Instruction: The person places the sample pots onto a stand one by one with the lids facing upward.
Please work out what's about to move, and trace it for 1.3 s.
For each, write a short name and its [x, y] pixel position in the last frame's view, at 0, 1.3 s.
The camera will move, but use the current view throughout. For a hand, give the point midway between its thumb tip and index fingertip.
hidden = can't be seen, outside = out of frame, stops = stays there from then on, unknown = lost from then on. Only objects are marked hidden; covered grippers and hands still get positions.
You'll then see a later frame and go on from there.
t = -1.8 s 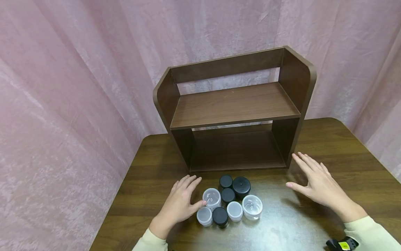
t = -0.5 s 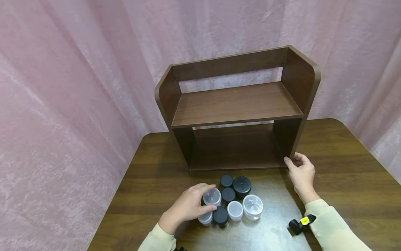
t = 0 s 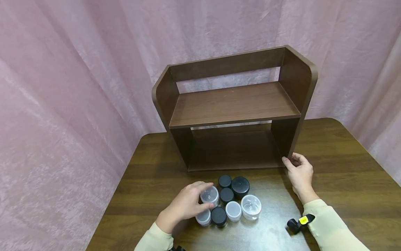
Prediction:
large clear sample pot: [210, 197] [254, 132]
left hand: [212, 194] [256, 130]

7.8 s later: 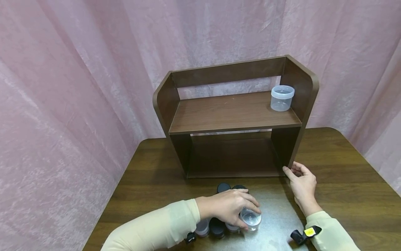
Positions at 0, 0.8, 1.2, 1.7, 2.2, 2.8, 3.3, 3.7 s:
large clear sample pot: [251, 219] [257, 209] [259, 200] [253, 182] [258, 158] [257, 115] [255, 112] [261, 112]
left hand: [252, 220] [259, 207] [260, 196] [255, 174] [258, 150] [260, 108] [255, 107] [262, 109]

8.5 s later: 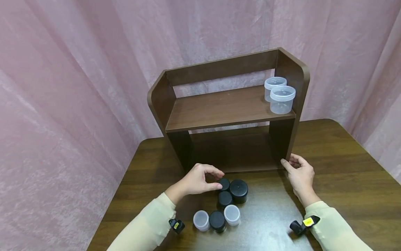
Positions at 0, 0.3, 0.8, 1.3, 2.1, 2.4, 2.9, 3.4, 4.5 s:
large black sample pot: [238, 190] [238, 190] [238, 190] [239, 190] [240, 188] [240, 185] [241, 180] [243, 175] [237, 147]
left hand: [221, 181] [220, 185] [236, 188] unknown

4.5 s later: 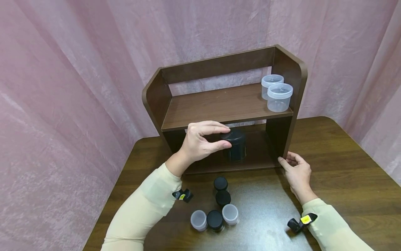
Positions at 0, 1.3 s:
large black sample pot: [234, 146] [243, 92]
left hand: [228, 138] [240, 87]

